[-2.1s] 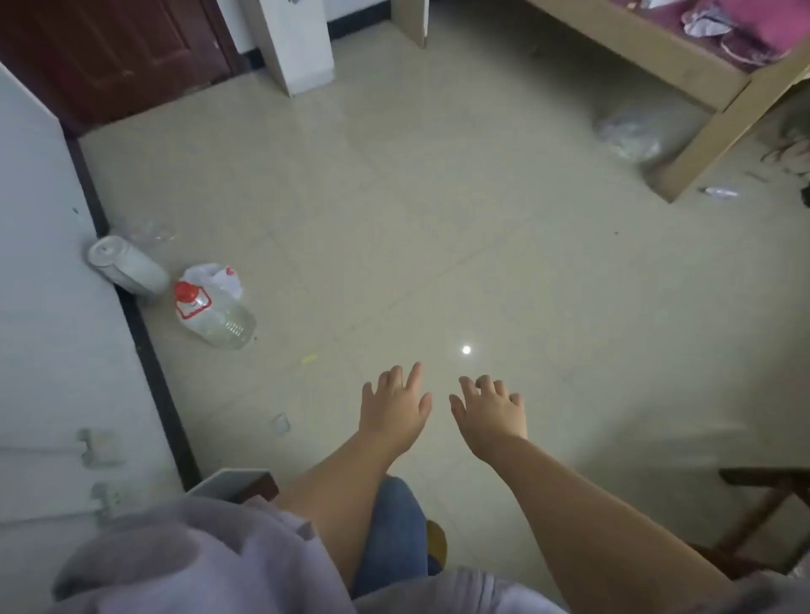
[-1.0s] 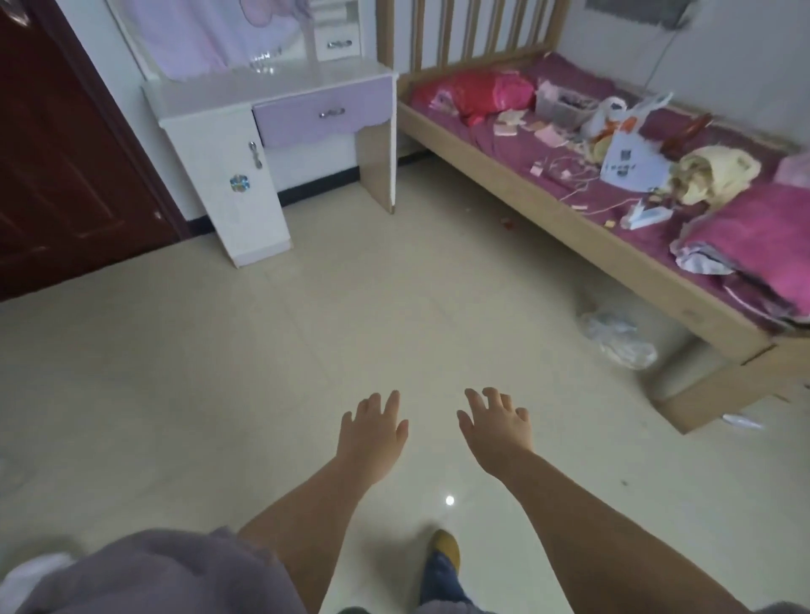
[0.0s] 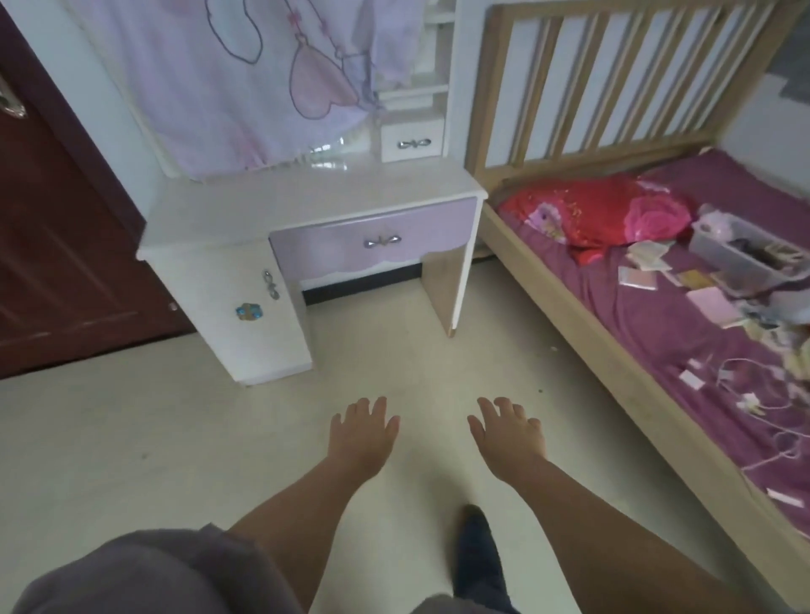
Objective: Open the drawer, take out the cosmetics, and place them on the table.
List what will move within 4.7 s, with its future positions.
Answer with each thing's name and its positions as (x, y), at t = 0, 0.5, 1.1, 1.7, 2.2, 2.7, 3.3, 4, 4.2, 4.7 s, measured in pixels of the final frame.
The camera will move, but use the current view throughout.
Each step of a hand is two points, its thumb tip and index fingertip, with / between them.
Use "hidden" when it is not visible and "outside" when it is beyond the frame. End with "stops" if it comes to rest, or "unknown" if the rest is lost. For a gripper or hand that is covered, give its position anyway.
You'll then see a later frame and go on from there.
lilac-front drawer: (376, 241) (376, 241) (383, 235) (389, 244) (392, 244) stops
black eyeliner pen: hidden hidden hidden hidden (418, 204) (418, 204) (418, 204) (413, 194) (412, 191) (409, 185)
brown lip gloss with white cap: hidden hidden hidden hidden (426, 226) (426, 226) (426, 226) (426, 226) (435, 228) (430, 172)
left hand: (397, 427)/(382, 402) (386, 272)/(377, 274) (369, 240)/(373, 247) (381, 268)/(384, 265) (381, 274)/(385, 274) (389, 285)/(390, 279) (420, 259)/(424, 267) (420, 244)/(418, 238) (426, 240)/(421, 237) (404, 169)/(402, 170)
right hand: (472, 415)/(479, 397) (436, 264)/(439, 260) (394, 240)/(394, 246) (407, 261)/(405, 269) (411, 267)/(407, 273) (409, 287)/(409, 285) (439, 254)/(435, 262) (434, 239)/(427, 235) (431, 234)/(429, 231) (422, 161)/(424, 160)

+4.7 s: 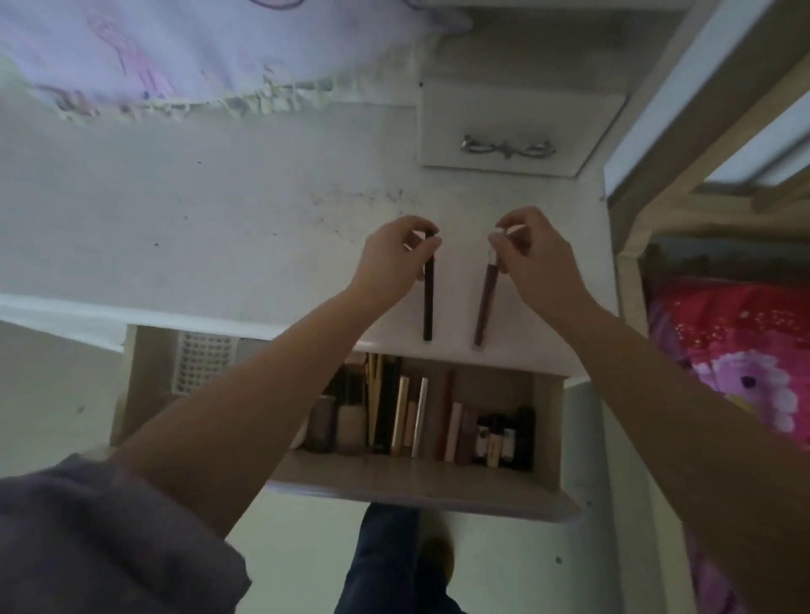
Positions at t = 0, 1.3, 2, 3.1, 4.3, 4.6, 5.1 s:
black eyeliner pen: (429, 286) (461, 233) stops
brown lip gloss with white cap: (487, 294) (471, 247) stops
silver makeup pen: (419, 417) hidden (421, 255) (455, 227) stops
red makeup pen: (444, 418) hidden (499, 250) (482, 243) stops
peach concealer stick: (410, 419) (410, 419) (410, 419) (409, 428) (443, 237) stops
pale pink lip tint: (453, 432) (453, 432) (453, 432) (449, 432) (493, 247) stops
left hand: (435, 235)/(435, 231) (422, 386)/(419, 360) (433, 188)/(434, 195) (409, 385)/(414, 363) (429, 241)/(429, 242) (404, 399)/(410, 365) (408, 397)/(409, 372)
right hand: (491, 231)/(497, 229) (449, 383)/(460, 379) (500, 217)/(503, 221) (450, 398)/(455, 394) (503, 244)/(501, 252) (467, 417)/(462, 397) (458, 420)/(457, 406)

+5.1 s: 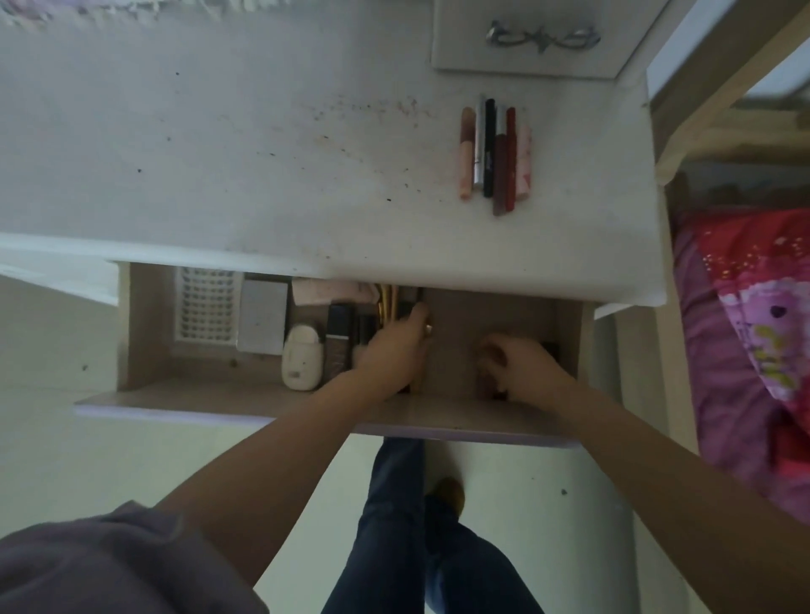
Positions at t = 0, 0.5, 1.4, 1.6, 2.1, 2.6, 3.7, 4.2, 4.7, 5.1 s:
gold mascara tube: (419, 348) (424, 191) (448, 151) stops
mauve lip gloss: (485, 373) (552, 200) (538, 162) stops
long dark gray pencil: (415, 318) (415, 318) (415, 318) (426, 318) (437, 349) (434, 145) (431, 162) stops
small white vial with black cap: (499, 362) (499, 362) (499, 362) (483, 372) (514, 355) (563, 148) (557, 158) stops
thin black pencil: hidden hidden hidden hidden hidden hidden (413, 326) (398, 138) (422, 151) (422, 151)
small beige concealer with black cap: (517, 369) (517, 369) (517, 369) (517, 369) (517, 369) (517, 369) (508, 377) (615, 146) (573, 158) (573, 158)
left hand: (426, 336)/(426, 311) (425, 126)/(428, 119) (403, 350)/(407, 330) (412, 337)/(408, 316) (405, 361)/(405, 350) (433, 156)/(420, 179) (426, 355)/(423, 340) (401, 114)/(391, 145) (405, 161)/(400, 181) (408, 334)/(402, 323)
right hand: (479, 359)/(476, 345) (562, 161)/(561, 149) (489, 354)/(487, 339) (478, 362)/(476, 344) (496, 363)/(492, 332) (557, 139)/(565, 131) (502, 369)/(496, 352) (611, 111)/(615, 109) (604, 157)/(594, 151) (530, 370)/(518, 355)

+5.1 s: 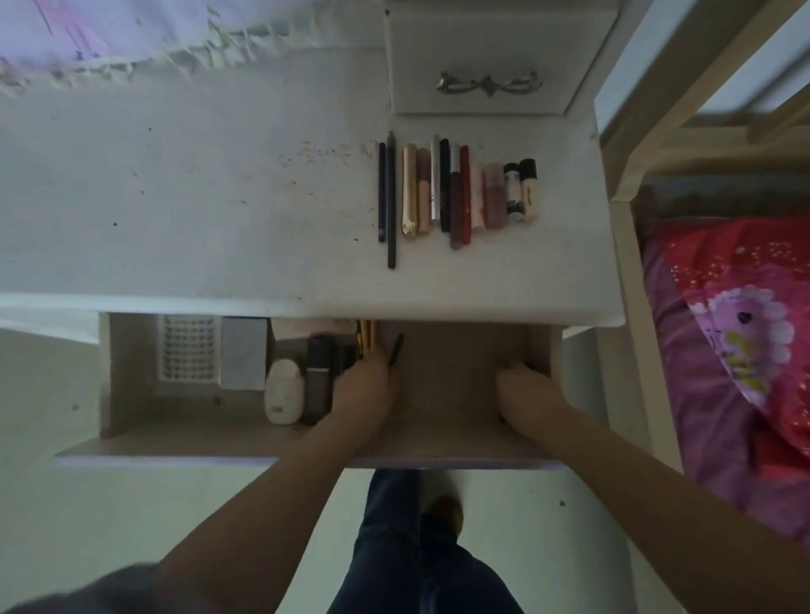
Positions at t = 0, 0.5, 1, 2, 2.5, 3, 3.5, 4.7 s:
thin black pencil: (394, 357) (404, 372) (345, 195) (379, 182) stops
small white vial with black cap: (507, 399) (508, 404) (568, 204) (545, 194) stops
navy lipstick tube: (520, 381) (520, 381) (520, 381) (508, 402) (502, 411) (579, 199) (561, 189) (561, 189)
yellow brush with dark bristles: hidden hidden hidden (380, 368) (399, 367) (354, 174) (386, 181) (386, 181)
left hand: (387, 363)/(381, 352) (406, 381)/(400, 378) (346, 173)/(341, 182) (367, 352)/(369, 341) (394, 383)/(390, 380) (354, 172)/(343, 190) (327, 241)/(331, 250) (363, 340)/(361, 342)
right hand: (507, 392)/(496, 376) (512, 399)/(514, 392) (571, 154)/(557, 156) (518, 375)/(516, 368) (491, 398)/(488, 387) (591, 147)/(576, 155) (525, 191)/(514, 182) (394, 350)/(406, 354)

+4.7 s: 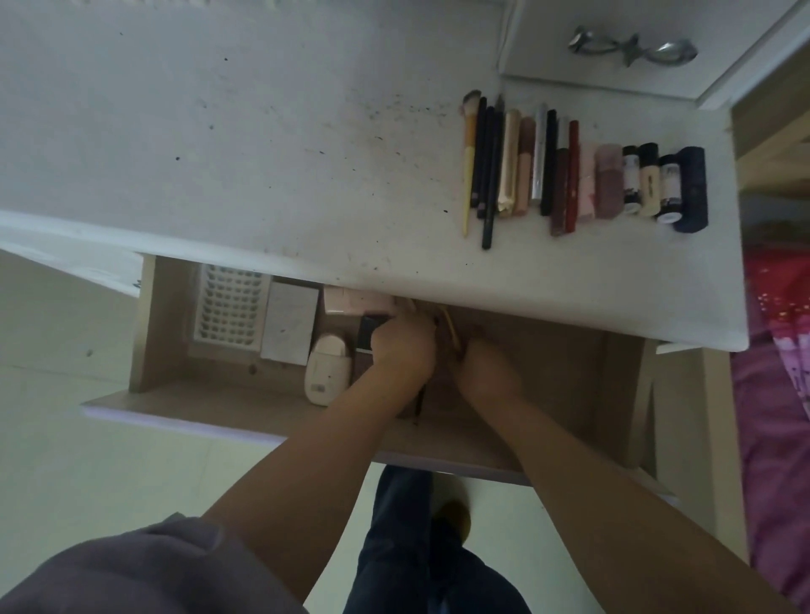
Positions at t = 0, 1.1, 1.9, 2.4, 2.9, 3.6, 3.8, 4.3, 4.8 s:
yellow brush with pale bristles: (453, 332) (478, 213) (469, 157) stops
thin dark-handled brush: (419, 386) (368, 201) (409, 140) stops
thin peach brush: hidden (440, 371) (440, 371) (474, 379) (454, 329) (431, 182) (442, 158) stops
beige foundation bottle with black cap: (401, 367) (401, 367) (401, 367) (428, 369) (374, 332) (459, 5) outside stops
dark square foundation bottle: (367, 344) (367, 344) (367, 344) (367, 344) (367, 344) (367, 344) (367, 344) (370, 366) (367, 348)
left hand: (419, 326)/(414, 328) (368, 138)/(368, 182) (375, 353)/(369, 378) (419, 371)/(405, 372) (391, 357)/(388, 324) (466, 32)/(459, 10) (456, 28)/outside (319, 370)/(314, 369) (344, 363)/(337, 366)
right hand: (450, 342)/(460, 348) (463, 210)/(472, 207) (446, 376)/(450, 398) (486, 360)/(488, 364) (444, 351)/(450, 346) (423, 139)/(435, 124) (405, 113)/(407, 120) (371, 348)/(375, 348) (352, 352)/(385, 349)

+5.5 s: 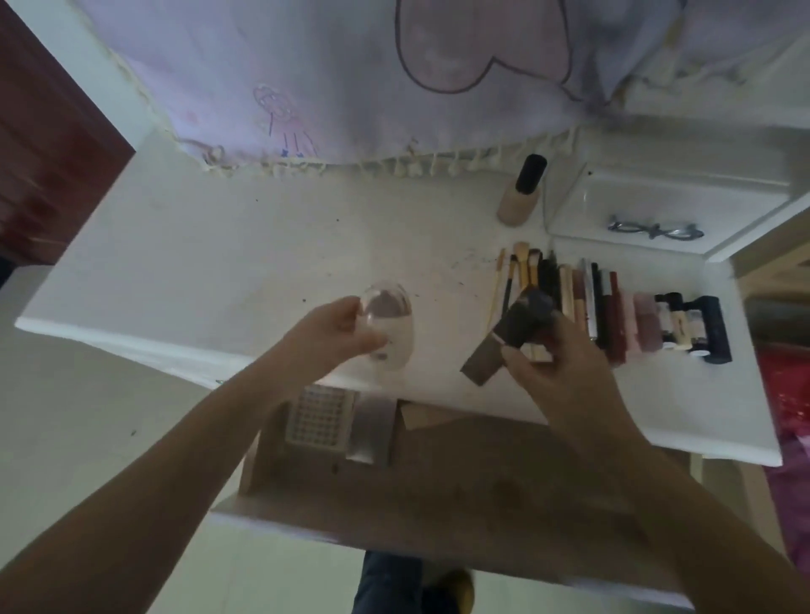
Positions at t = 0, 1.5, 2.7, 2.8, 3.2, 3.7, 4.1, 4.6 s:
white oval bottle: (386, 325) (466, 185) stops
dark square foundation bottle: (506, 337) (496, 197) stops
shiny pink rectangular compact: (372, 429) (384, 418) (425, 282) (432, 280) stops
peach squeeze tube: (434, 417) (441, 424) (463, 250) stops
left hand: (384, 340)/(387, 322) (386, 444)/(379, 405) (408, 274)/(408, 289) (417, 269)/(414, 283) (414, 273)/(395, 274) (328, 437)/(319, 380) (319, 433)/(318, 386) (297, 396)/(307, 386)
right hand: (499, 350)/(510, 318) (445, 444)/(431, 406) (478, 245)/(475, 242) (480, 244)/(478, 241) (487, 247)/(498, 237) (365, 430)/(371, 408) (341, 413)/(335, 418) (380, 395)/(368, 404)

